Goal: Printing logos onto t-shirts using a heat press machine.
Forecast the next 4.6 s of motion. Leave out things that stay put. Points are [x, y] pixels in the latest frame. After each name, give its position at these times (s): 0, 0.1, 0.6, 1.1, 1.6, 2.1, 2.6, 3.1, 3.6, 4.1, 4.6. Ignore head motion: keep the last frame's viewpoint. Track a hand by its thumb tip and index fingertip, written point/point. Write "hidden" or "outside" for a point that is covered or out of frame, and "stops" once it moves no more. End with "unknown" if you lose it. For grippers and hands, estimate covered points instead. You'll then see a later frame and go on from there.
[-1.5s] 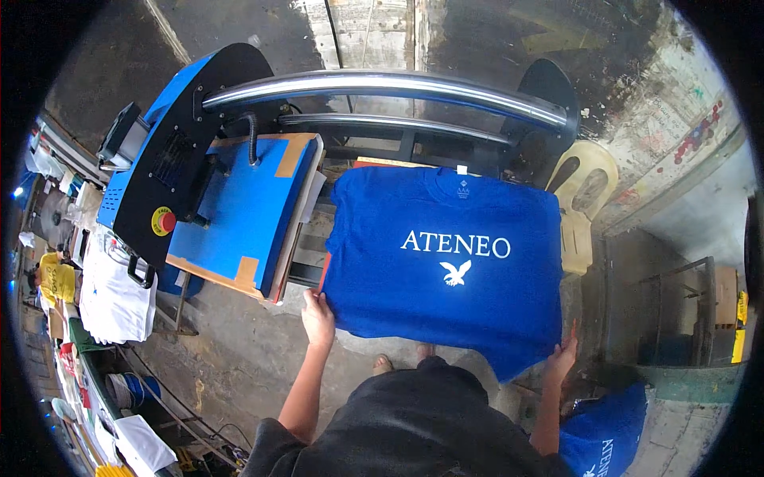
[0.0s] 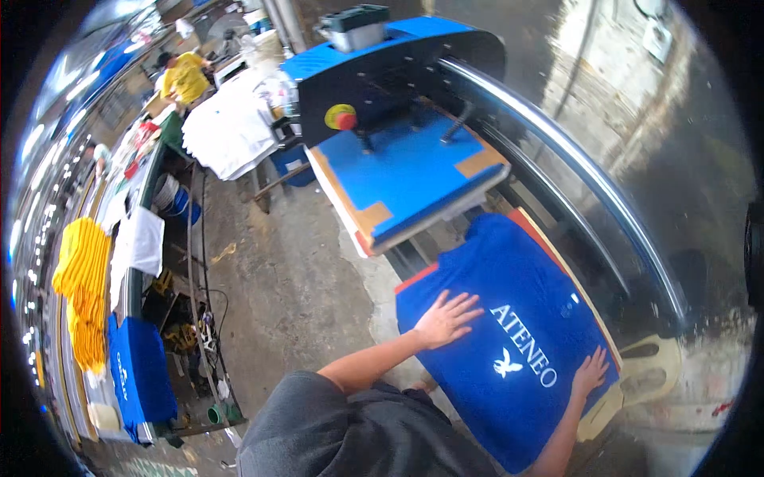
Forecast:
blue ATENEO t-shirt: [510, 340] [511, 345] [432, 370] [432, 370] [432, 370] [432, 370] [432, 370] [432, 370] [432, 370] [432, 370] hidden
blue and black heat press head: [392, 143] [392, 143] [392, 143] [378, 107] [428, 160] [513, 261] [557, 319] [564, 323] stops
white ATENEO t-shirt: [338, 205] [338, 205] [338, 205] [338, 205] [338, 205] [338, 205] [338, 205] [338, 205] [338, 205] [338, 205] [396, 175]
left hand: [469, 330]/[482, 309] [437, 312]/[446, 290] [290, 359]/[289, 354] [266, 399]/[269, 400] [290, 355]/[291, 355] [339, 390]/[343, 376] [354, 393]/[356, 386] [327, 390]/[330, 387] [283, 363]/[285, 363] [279, 334]/[282, 334] [261, 272]/[264, 271]
right hand: [589, 352]/[601, 342] [581, 328]/[592, 318] [288, 158]/[275, 136] [309, 151]/[297, 124] [322, 201]/[329, 184] [399, 343]/[403, 326] [461, 431]/[468, 421] [492, 442]/[538, 458] [533, 441]/[568, 458] [481, 329]/[508, 326] [467, 178]/[489, 173]

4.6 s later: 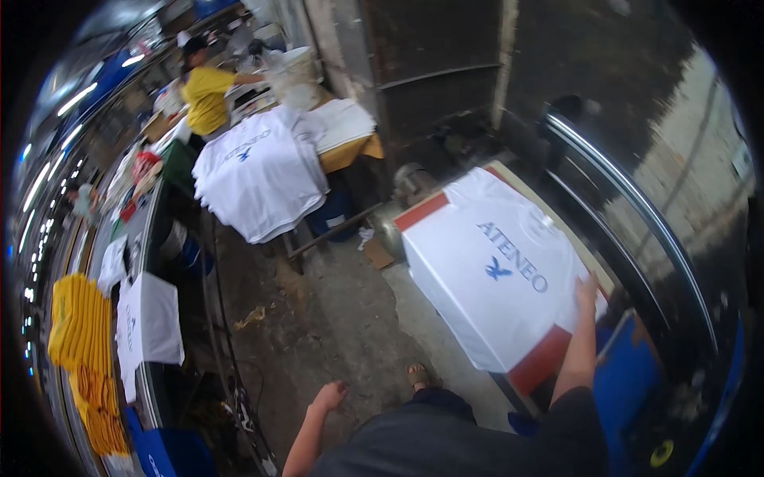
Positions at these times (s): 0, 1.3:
white ATENEO t-shirt: [501, 267] [217, 318]
left hand: [348, 391]/[348, 387] [168, 376]/[158, 368]
right hand: [578, 276]/[595, 270] [198, 236]/[196, 236]

